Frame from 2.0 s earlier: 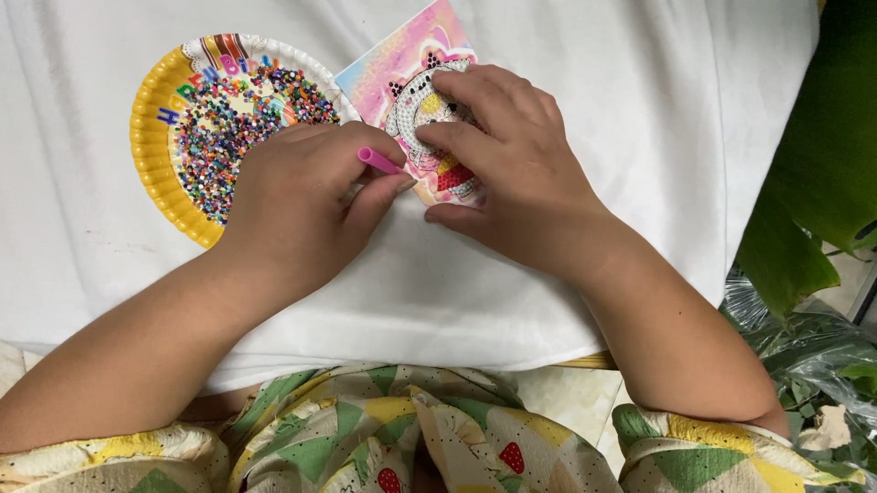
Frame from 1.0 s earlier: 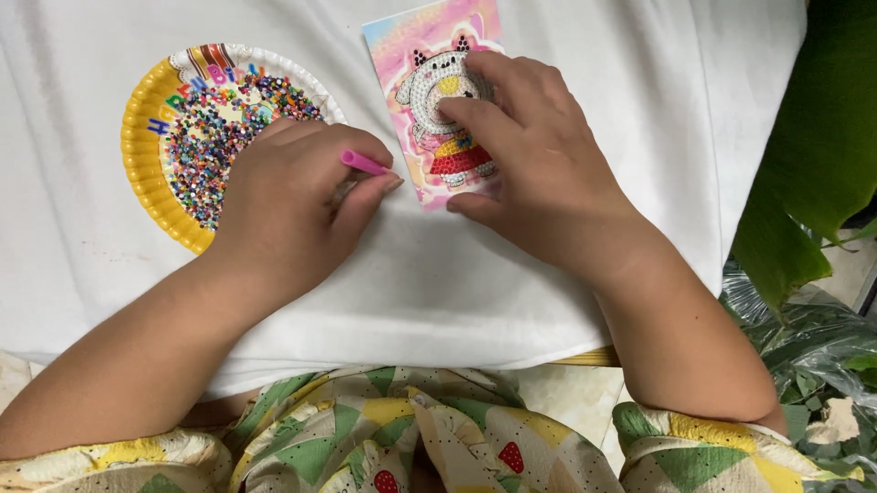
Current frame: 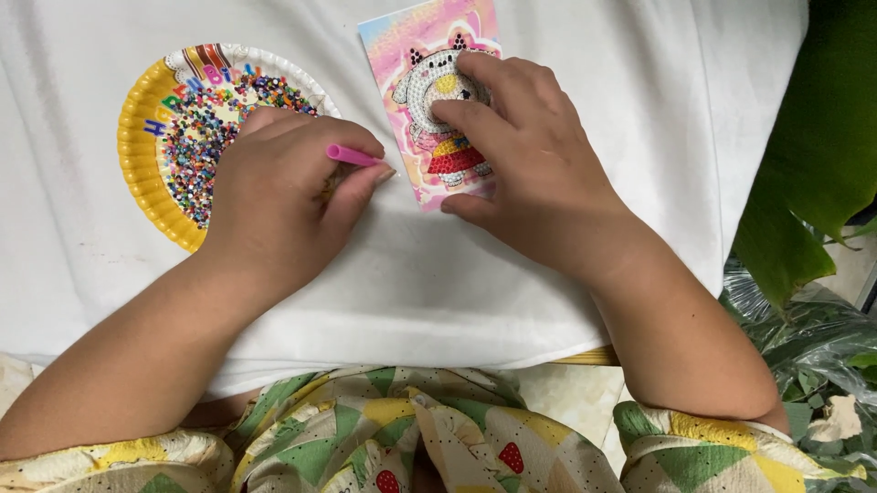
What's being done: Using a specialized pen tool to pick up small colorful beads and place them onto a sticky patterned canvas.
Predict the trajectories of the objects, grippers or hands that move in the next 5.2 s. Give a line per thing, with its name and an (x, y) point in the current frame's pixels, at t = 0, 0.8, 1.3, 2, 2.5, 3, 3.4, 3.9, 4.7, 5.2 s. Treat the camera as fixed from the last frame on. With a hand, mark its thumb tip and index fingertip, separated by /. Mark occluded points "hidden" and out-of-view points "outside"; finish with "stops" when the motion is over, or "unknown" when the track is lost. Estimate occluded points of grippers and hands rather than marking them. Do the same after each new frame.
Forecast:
pink applicator pen: (355, 157) (352, 158) (380, 168) (301, 115) (297, 103) (224, 70) (274, 90) (288, 100) (118, 92) (193, 122)
pink cartoon diamond painting card: (438, 101) (440, 100) (432, 106) (383, 102) (365, 113) (364, 112) (363, 115) (364, 119) (365, 111) (368, 113)
left hand: (383, 163)/(374, 161) (389, 165)/(377, 166) (405, 184)/(408, 172) (349, 137)/(331, 114) (335, 122)/(322, 101) (281, 81)/(259, 69) (311, 121)/(294, 104) (318, 126)/(306, 111) (148, 86)/(127, 75) (244, 150)/(231, 147)
right hand: (450, 208)/(439, 111) (451, 211)/(461, 86) (451, 225)/(472, 81) (424, 204)/(447, 76) (408, 204)/(425, 89) (413, 195)/(417, 95) (414, 196)/(415, 103) (407, 196)/(417, 104) (405, 189)/(413, 102) (406, 186)/(411, 102)

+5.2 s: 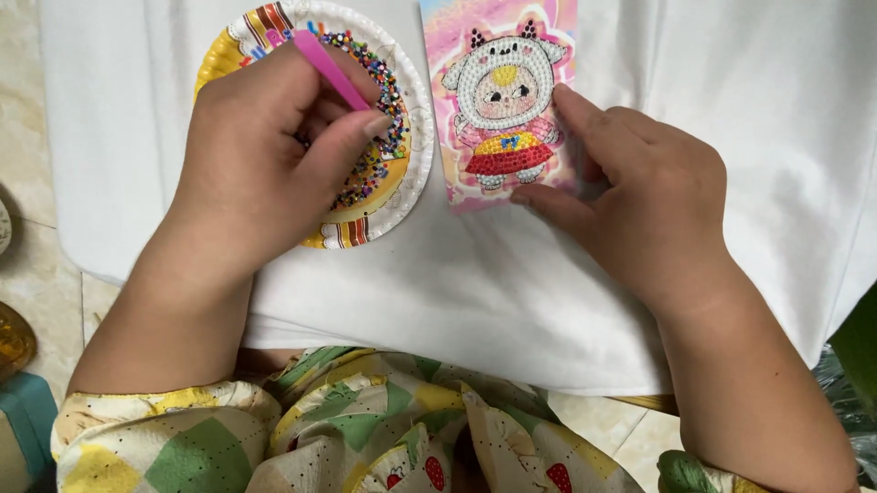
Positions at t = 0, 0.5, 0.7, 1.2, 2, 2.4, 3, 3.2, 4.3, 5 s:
pink applicator pen: (336, 77) (351, 81) (339, 74) (313, 60) (347, 79) (331, 66) (427, 117) (430, 116) (368, 113) (360, 111)
pink cartoon diamond painting card: (503, 96) (504, 98) (504, 98) (505, 98) (504, 99) (502, 99) (499, 101) (500, 101) (508, 115) (512, 117)
left hand: (377, 117)/(367, 112) (384, 121)/(368, 119) (376, 116)/(367, 111) (360, 90)/(344, 71) (403, 104)/(380, 92) (404, 98)/(378, 81) (468, 125)/(459, 115) (474, 124)/(462, 116) (391, 135)/(400, 145) (376, 126)/(389, 143)
right hand: (518, 183)/(559, 95) (521, 183)/(562, 95) (521, 183)/(562, 95) (520, 183)/(564, 97) (519, 189)/(564, 96) (520, 188)/(565, 96) (515, 193)/(568, 99) (515, 192)/(569, 100) (536, 204)/(568, 106) (541, 208)/(576, 110)

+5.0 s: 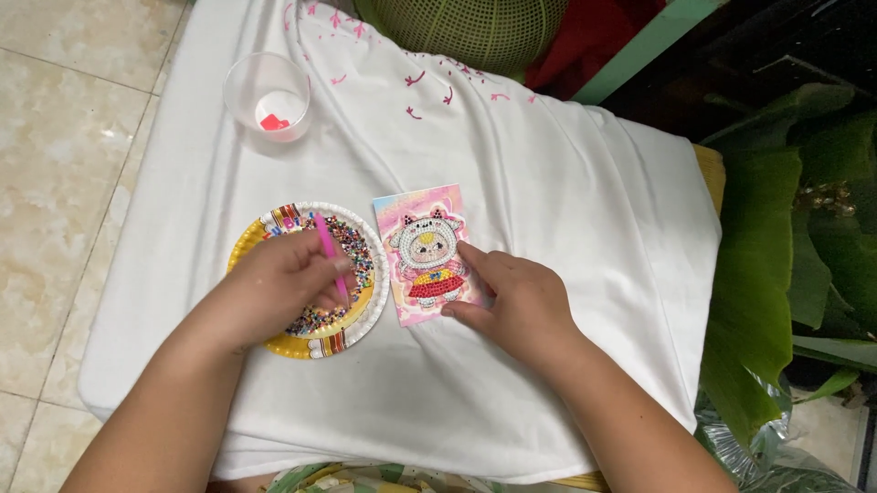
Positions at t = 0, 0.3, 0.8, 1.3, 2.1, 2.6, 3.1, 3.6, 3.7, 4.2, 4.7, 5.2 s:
pink applicator pen: (332, 256) (340, 270) (317, 241) (293, 209) (305, 218) (309, 218) (298, 214) (304, 220) (305, 220) (299, 216) (294, 214) (307, 219)
left hand: (341, 263)/(350, 274) (351, 277)/(355, 291) (331, 247)/(338, 257) (314, 215)/(316, 223) (333, 227)/(336, 226) (331, 225)/(331, 228) (319, 218)/(315, 227) (328, 223)/(320, 238) (327, 226)/(321, 240) (321, 222)/(317, 225) (317, 215)/(312, 224) (329, 223)/(325, 230)

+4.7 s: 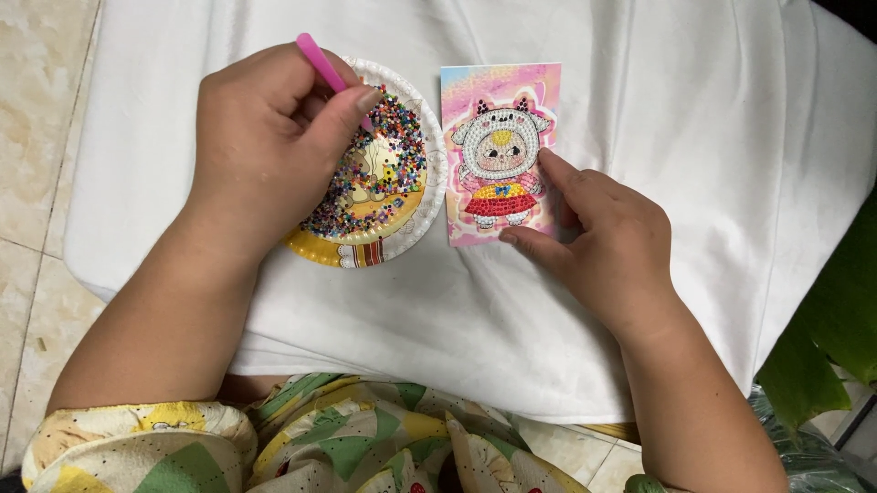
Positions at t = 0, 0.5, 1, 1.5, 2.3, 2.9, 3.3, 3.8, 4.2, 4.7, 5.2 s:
pink applicator pen: (336, 82) (352, 92) (355, 95) (368, 112) (435, 147) (405, 118) (303, 63) (307, 60) (335, 95) (300, 72) (293, 68)
left hand: (367, 89)/(358, 101) (382, 102)/(376, 113) (381, 106)/(377, 112) (412, 133)/(403, 129) (472, 164)/(454, 154) (446, 133)/(441, 138) (341, 64)/(333, 73) (335, 76)/(335, 76) (363, 112)/(367, 122) (329, 83)/(331, 94) (323, 88)/(324, 90)

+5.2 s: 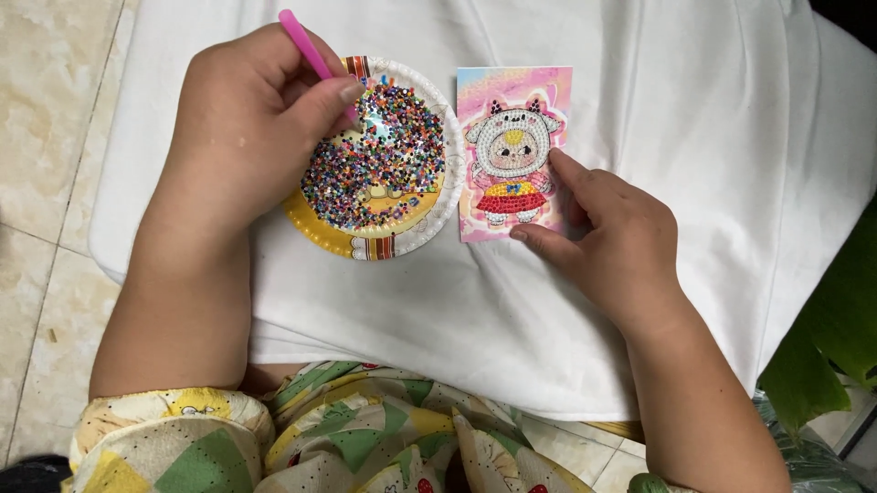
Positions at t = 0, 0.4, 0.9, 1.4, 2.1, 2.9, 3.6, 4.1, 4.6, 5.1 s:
pink applicator pen: (319, 66) (329, 68) (355, 86) (410, 102) (547, 166) (383, 53) (331, 74) (318, 57) (298, 71) (293, 60)
pink cartoon diamond painting card: (514, 153) (513, 155) (512, 156) (505, 155) (519, 127) (501, 148) (509, 153) stops
left hand: (347, 85)/(347, 88) (353, 89)/(355, 85) (379, 118)/(374, 112) (455, 150)/(445, 126) (546, 188)/(560, 179) (400, 65)/(397, 39) (349, 103)/(350, 94) (336, 62)/(334, 67) (321, 77)/(312, 107) (332, 70)/(321, 90)

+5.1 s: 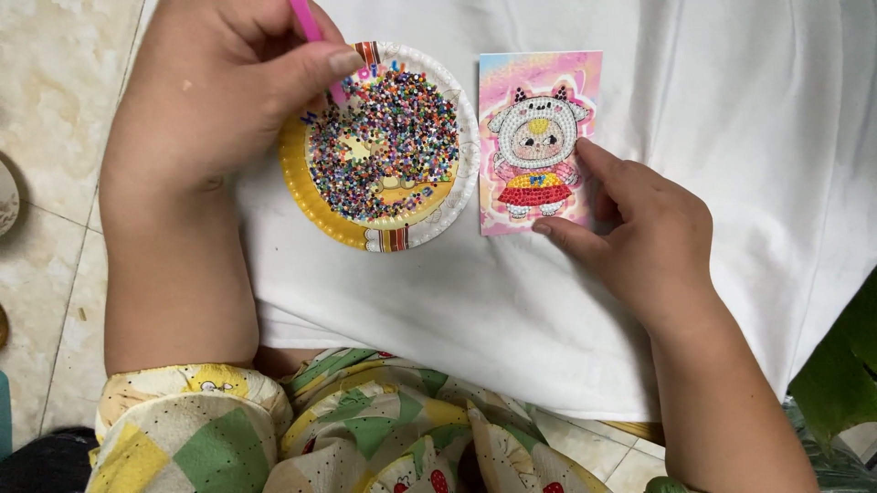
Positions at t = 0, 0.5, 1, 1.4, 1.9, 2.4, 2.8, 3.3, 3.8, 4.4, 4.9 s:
pink applicator pen: (318, 44) (276, 58) (261, 117) (327, 148) (287, 129) (296, 119) (273, 106) (271, 96) (310, 109) (384, 118) (569, 161)
pink cartoon diamond painting card: (539, 142) (537, 144) (542, 142) (542, 141) (541, 142) (543, 141) (543, 141) (543, 141) (541, 142) (536, 140) (535, 121)
left hand: (356, 54)/(345, 75) (309, 91)/(316, 78) (309, 120)/(320, 110) (358, 176)/(368, 169) (332, 125)/(326, 119) (330, 119)/(338, 107) (310, 114)/(325, 106) (310, 103)/(310, 94) (351, 102)/(344, 101) (440, 130)/(437, 119) (586, 178)/(589, 170)

